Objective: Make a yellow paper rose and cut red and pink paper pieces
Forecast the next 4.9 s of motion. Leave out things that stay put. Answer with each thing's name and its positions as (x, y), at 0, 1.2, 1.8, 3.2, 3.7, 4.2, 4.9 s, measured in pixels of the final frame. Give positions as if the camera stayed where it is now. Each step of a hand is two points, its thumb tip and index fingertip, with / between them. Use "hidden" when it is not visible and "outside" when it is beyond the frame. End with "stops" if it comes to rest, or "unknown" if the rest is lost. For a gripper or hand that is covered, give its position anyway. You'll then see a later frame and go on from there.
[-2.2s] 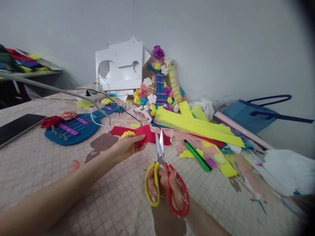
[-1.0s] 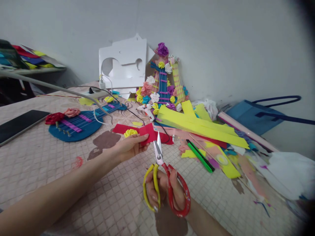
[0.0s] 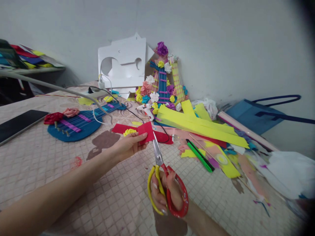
scissors with red and yellow handles: (161, 168) (163, 167) (163, 167) (166, 166) (184, 154) stops
folded red paper piece: (146, 132) (148, 136) (148, 136) (151, 142) (155, 154) (155, 152) (154, 138)
stack of red paper squares: (146, 132) (148, 136) (148, 136) (152, 142) (155, 154) (155, 152) (157, 126)
left hand: (149, 135)/(146, 136) (153, 139)/(151, 140) (152, 139)/(151, 139) (156, 145)/(154, 146) (160, 158)/(155, 160) (159, 152)/(154, 157) (155, 125)/(154, 127)
right hand: (175, 172)/(156, 187) (177, 171)/(154, 184) (176, 172)/(155, 184) (180, 169)/(159, 182) (167, 162)/(172, 161) (166, 159)/(171, 159) (171, 157)/(174, 158)

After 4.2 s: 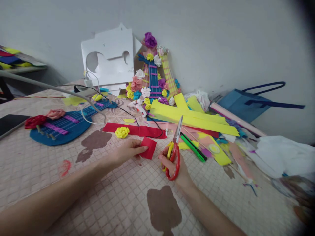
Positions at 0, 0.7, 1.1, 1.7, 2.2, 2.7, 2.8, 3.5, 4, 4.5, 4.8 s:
scissors with red and yellow handles: (175, 146) (177, 145) (175, 145) (176, 145) (179, 145) (179, 145) (180, 145) (177, 147) (169, 158) (167, 161) (167, 160)
folded red paper piece: (148, 148) (147, 134) (149, 135) (152, 144) (158, 155) (159, 152) (158, 152) (154, 139) (146, 126) (146, 126) (150, 130)
stack of red paper squares: (148, 148) (149, 122) (147, 124) (145, 126) stops
left hand: (151, 148)/(146, 153) (147, 122)/(146, 123) (147, 132)/(150, 132) (157, 142)/(153, 143) (159, 146)/(157, 151) (159, 152)/(155, 151) (158, 153)/(153, 153) (153, 142)/(148, 144) (141, 127)/(137, 129) (142, 126)/(138, 127) (146, 130)/(140, 132)
right hand: (159, 154)/(164, 154) (164, 152)/(167, 153) (165, 153)/(167, 154) (169, 151)/(168, 153) (166, 152)/(169, 152) (166, 152)/(168, 150) (167, 151)/(170, 149) (175, 149)/(167, 153) (165, 167)/(164, 167) (163, 172)/(161, 170) (161, 171)/(161, 170)

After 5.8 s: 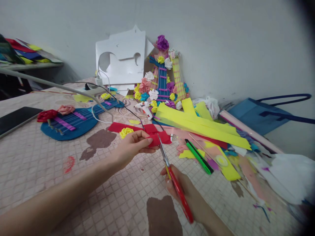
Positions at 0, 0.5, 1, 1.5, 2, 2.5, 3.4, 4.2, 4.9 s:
scissors with red and yellow handles: (170, 170) (170, 170) (180, 160) (181, 158) (187, 156) (183, 157) (179, 160) (186, 159) (185, 159)
folded red paper piece: (157, 139) (157, 140) (158, 143) (165, 174) (168, 163) (168, 168) stops
left hand: (155, 139)/(149, 141) (155, 140)/(150, 142) (157, 145)/(151, 146) (164, 169)/(162, 166) (158, 163)/(165, 153) (165, 170)/(164, 170) (164, 175)/(160, 163) (170, 169)/(163, 171) (169, 168)/(162, 169)
right hand: (164, 180)/(162, 177) (164, 180)/(163, 178) (179, 163)/(169, 166) (168, 171)/(170, 164) (172, 165)/(175, 161) (170, 167)/(172, 162) (165, 170)/(168, 165) (170, 166)/(173, 163) (170, 166)/(173, 163)

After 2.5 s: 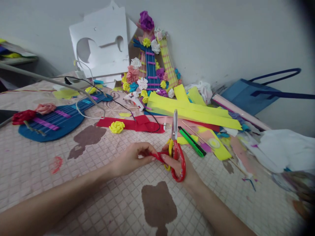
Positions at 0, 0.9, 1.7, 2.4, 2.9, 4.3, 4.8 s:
left hand: (157, 158)/(156, 158) (156, 164)/(152, 153) (160, 157)/(155, 160) stops
right hand: (162, 155)/(164, 150) (156, 159)/(160, 153) (161, 155)/(164, 151) (161, 155)/(164, 151) (161, 155)/(164, 151) (162, 153)/(164, 151) (160, 155)/(164, 152)

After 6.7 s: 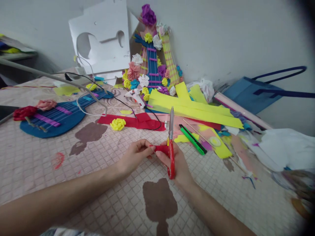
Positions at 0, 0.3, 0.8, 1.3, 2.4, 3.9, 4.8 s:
scissors with red and yellow handles: (171, 142) (167, 143) (171, 142) (158, 157) hidden (164, 147) (172, 142)
folded red paper piece: (160, 149) (159, 150) (153, 139) (142, 118) (141, 122) (143, 134) (154, 154)
small red paper offcut: hidden hidden (160, 138) (149, 117) (151, 121) (153, 127) hidden
left hand: (157, 148)/(153, 152) (157, 147)/(154, 151) (152, 139)/(148, 141) (139, 119)/(136, 121) (142, 122)/(139, 124) (148, 133)/(145, 137) (158, 154)/(154, 150)
right hand: (158, 151)/(162, 147) (154, 154)/(159, 148) (163, 149)/(162, 148) (151, 165)/(150, 162) unknown

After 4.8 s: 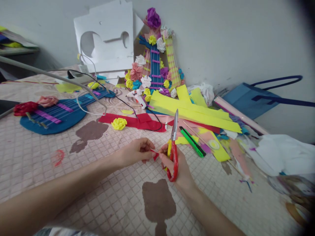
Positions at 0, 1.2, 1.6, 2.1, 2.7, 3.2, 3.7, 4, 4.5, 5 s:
left hand: (159, 155)/(154, 151) (150, 153)/(158, 155) (152, 156)/(156, 150) (153, 158)/(160, 152) (153, 157)/(156, 156) (159, 155)/(156, 155) stops

